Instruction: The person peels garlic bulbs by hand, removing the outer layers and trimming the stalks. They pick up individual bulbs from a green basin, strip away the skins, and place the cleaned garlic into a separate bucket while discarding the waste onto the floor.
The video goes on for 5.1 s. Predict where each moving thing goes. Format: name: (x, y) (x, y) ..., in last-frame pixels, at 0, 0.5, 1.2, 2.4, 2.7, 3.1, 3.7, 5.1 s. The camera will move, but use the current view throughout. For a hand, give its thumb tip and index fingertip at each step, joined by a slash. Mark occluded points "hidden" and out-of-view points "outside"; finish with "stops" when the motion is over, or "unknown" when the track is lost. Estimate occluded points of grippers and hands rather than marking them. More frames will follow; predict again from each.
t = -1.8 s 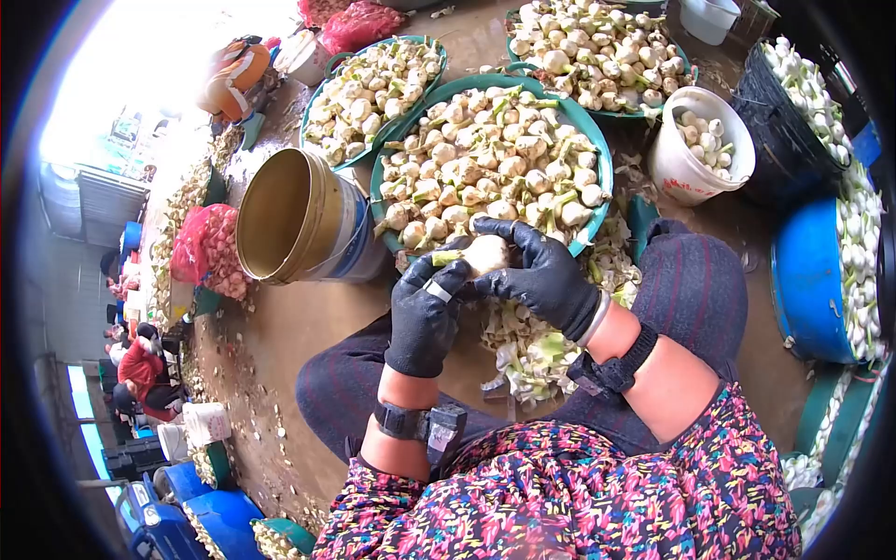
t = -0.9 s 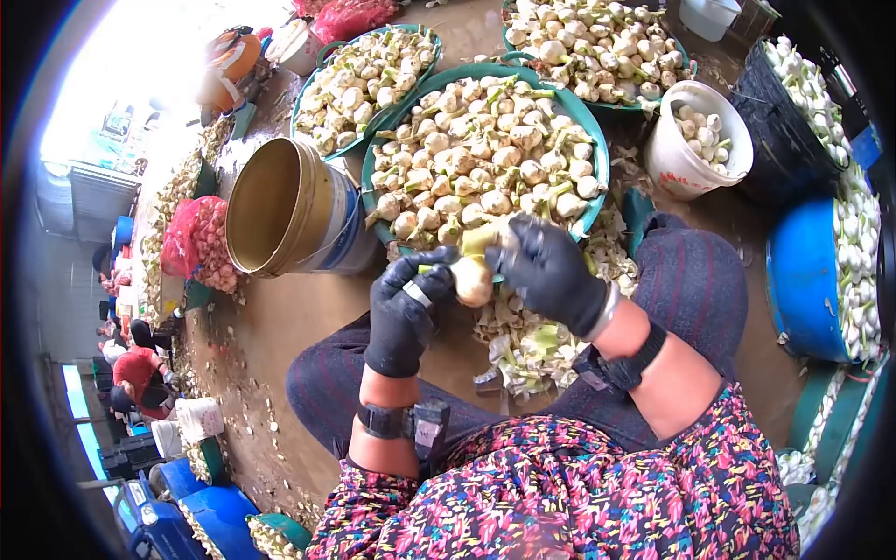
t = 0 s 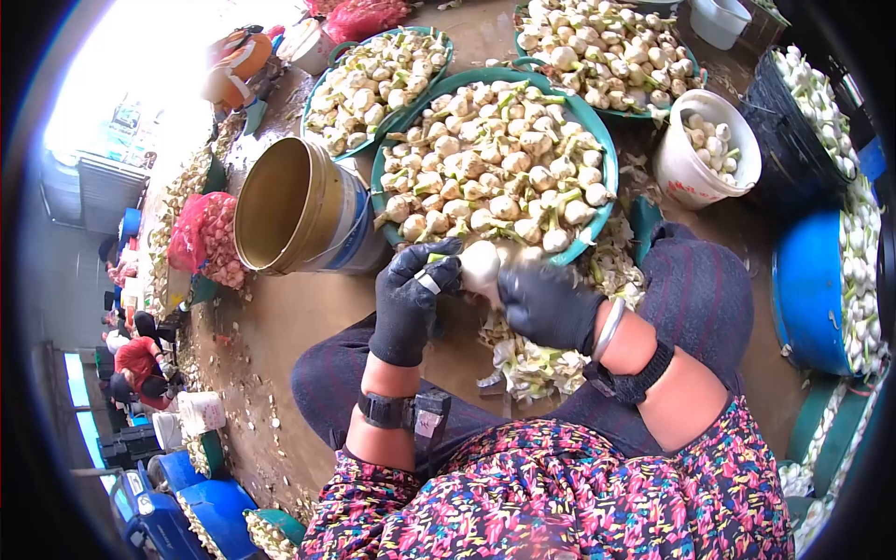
garlic bulb with green stalk: (479, 265) (277, 187) hidden hidden hidden hidden hidden hidden
garlic bulb with green stalk: hidden (496, 257) (519, 239) (503, 276) (507, 294) (502, 273) (449, 244) hidden
garlic bulb with green stalk: hidden hidden hidden hidden hidden hidden (483, 258) (506, 244)
left hand: (452, 266)/(454, 252) (337, 236)/(340, 220) (494, 255)/(497, 239) (465, 283)/(473, 264) (472, 280)/(477, 255) (464, 276)/(464, 245) (413, 246)/(422, 235) (484, 248)/(490, 236)
right hand: (511, 307)/(511, 301) (530, 356)/(528, 348) (519, 263)/(518, 217) (509, 256)/(490, 254) (511, 251)/(486, 275) (494, 270)/(493, 245) (515, 340)/(513, 329) (502, 274)/(506, 217)

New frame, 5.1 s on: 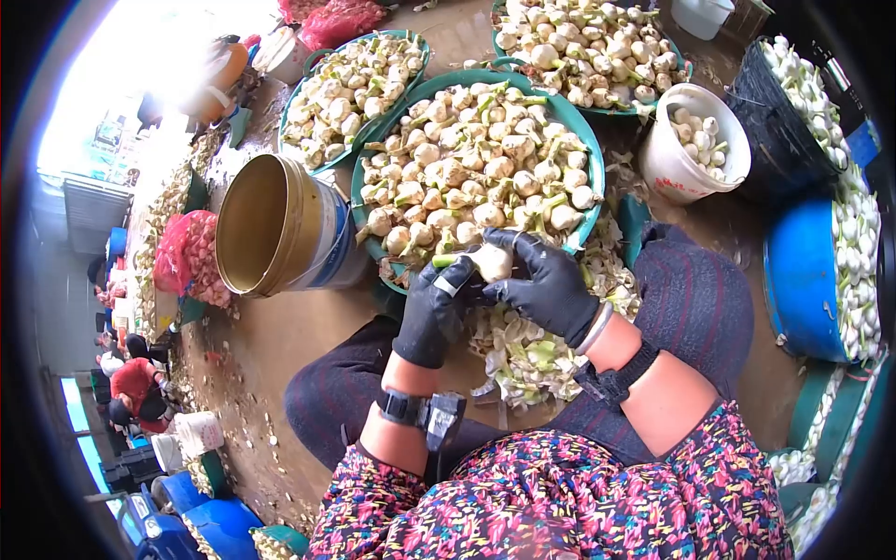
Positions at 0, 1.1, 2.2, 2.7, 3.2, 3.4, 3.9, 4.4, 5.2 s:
garlic bulb with green stalk: (491, 262) (496, 309) (295, 212) hidden hidden hidden hidden hidden hidden
garlic bulb with green stalk: hidden hidden hidden hidden (493, 267) (490, 270) (493, 267) (497, 284) (306, 225)
left hand: (468, 269)/(474, 255) (466, 283)/(466, 269) (330, 245)/(345, 239) (491, 278)/(482, 258) (481, 262)/(484, 245) (457, 273)/(470, 262) (465, 274)/(474, 265) (457, 302)/(458, 264) (313, 250)/(338, 239)
right hand: (489, 295)/(490, 234) (498, 260)/(481, 297) (503, 325)/(507, 313) (519, 260)/(520, 254) (486, 297)/(487, 240) (492, 287)/(480, 246) (498, 265)/(486, 247) (504, 246)/(478, 264) (505, 349)/(511, 334)

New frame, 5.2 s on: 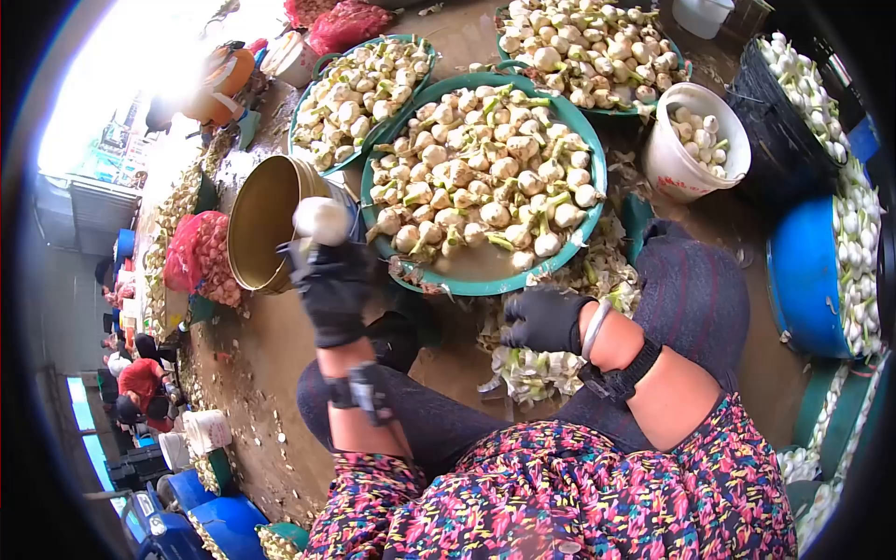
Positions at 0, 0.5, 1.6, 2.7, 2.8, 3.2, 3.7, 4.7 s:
garlic bulb with green stalk: hidden hidden (510, 251) (509, 260) (504, 263) (501, 253) (502, 254) (498, 303)
left hand: (327, 243)/(351, 234) (513, 235)/(500, 230) (473, 259)/(477, 238) (471, 299)/(468, 284) (472, 279)/(473, 260) (467, 259)/(471, 241) (467, 265)/(470, 248) (477, 289)/(476, 277)
right hand: (510, 339)/(515, 326) (575, 184)/(571, 182) (517, 240)/(502, 238) (521, 232)/(502, 240) (518, 235)/(505, 248) (491, 269)/(492, 233) (492, 266)/(496, 231) (488, 263)/(477, 257)

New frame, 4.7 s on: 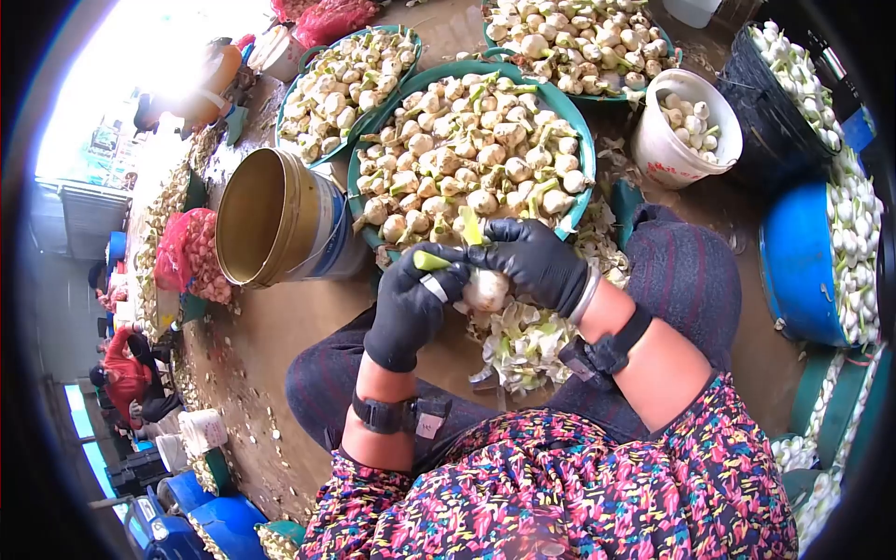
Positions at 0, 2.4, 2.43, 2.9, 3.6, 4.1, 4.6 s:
garlic bulb with green stalk: (484, 288) (275, 196) (258, 191) hidden hidden hidden hidden
left hand: (461, 274)/(461, 261) (274, 231)/(291, 214) (281, 228)/(297, 213) (503, 256)/(500, 244) (455, 250)/(458, 240) (462, 273)/(461, 246) (444, 259)/(445, 240)
right hand: (473, 247)/(462, 242) (523, 243)/(522, 240) (519, 253)/(518, 252) (493, 305)/(505, 305) (486, 267)/(492, 224) (502, 243)/(489, 236) (483, 309)/(480, 253)

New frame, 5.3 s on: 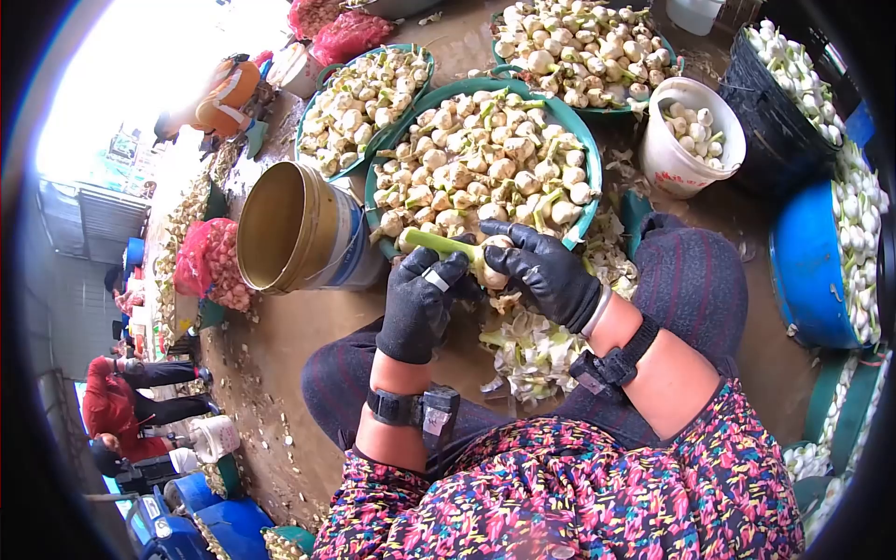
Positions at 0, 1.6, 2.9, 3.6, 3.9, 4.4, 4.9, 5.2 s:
garlic bulb with green stalk: (493, 262) (304, 206) hidden hidden hidden hidden hidden hidden
garlic bulb with green stalk: hidden (490, 253) (496, 236) (497, 267) (492, 243) (491, 264) (488, 278) (490, 248)
left hand: (458, 262)/(464, 248) (325, 239)/(339, 228) (464, 250)/(465, 250) (467, 264)/(468, 255) (462, 252)/(468, 243) (465, 266)/(471, 253) (448, 251)/(455, 246) (437, 249)/(436, 226)
right hand: (490, 255)/(481, 235) (501, 267)/(506, 269) (490, 257)/(494, 215) (503, 232)/(479, 267) (498, 230)/(497, 233) (494, 243)/(489, 263) (504, 240)/(481, 265) (501, 230)/(481, 246)

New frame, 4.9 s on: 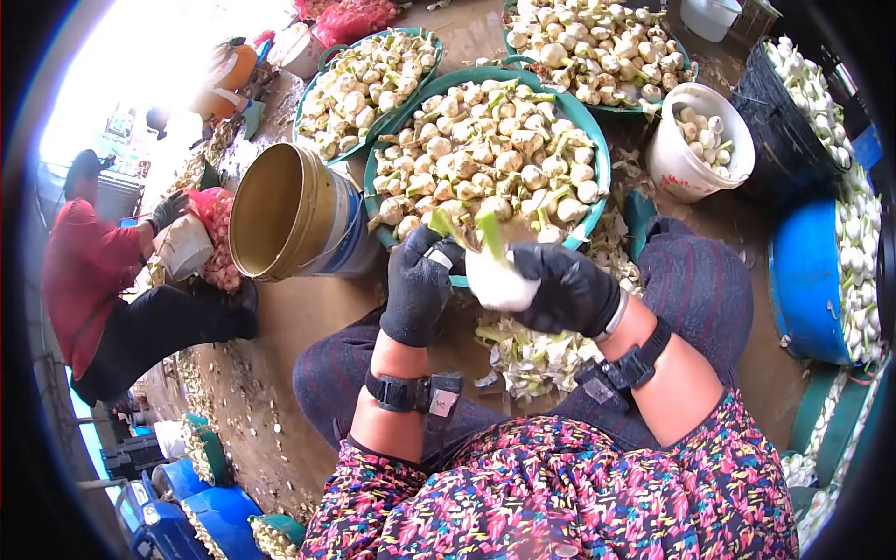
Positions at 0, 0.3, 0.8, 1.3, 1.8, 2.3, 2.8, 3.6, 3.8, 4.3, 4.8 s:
garlic bulb with green stalk: (501, 279) (506, 248) (484, 244) (275, 189) hidden hidden hidden hidden hidden hidden hidden
garlic bulb with green stalk: hidden hidden hidden hidden (484, 230) (500, 238) (503, 237) (506, 233) (502, 257) (508, 251) (493, 263)
left hand: (459, 247)/(466, 242) (447, 244)/(445, 219) (471, 257)/(468, 234) (383, 224)/(390, 209) (499, 233)/(500, 226) (471, 249)/(481, 241) (481, 253)/(484, 239) (484, 259)/(485, 239) (478, 268)/(482, 244) (474, 262)/(480, 241) (478, 311)/(480, 302)
right hand: (522, 240)/(495, 265) (519, 230)/(496, 244) (527, 220)/(517, 207) (512, 279)/(512, 269) (537, 211)/(537, 211) (502, 252)/(503, 216) (499, 260)/(506, 216) (503, 241)/(509, 209) (517, 234)/(500, 247) (496, 259)/(507, 233) (511, 265)/(485, 242)

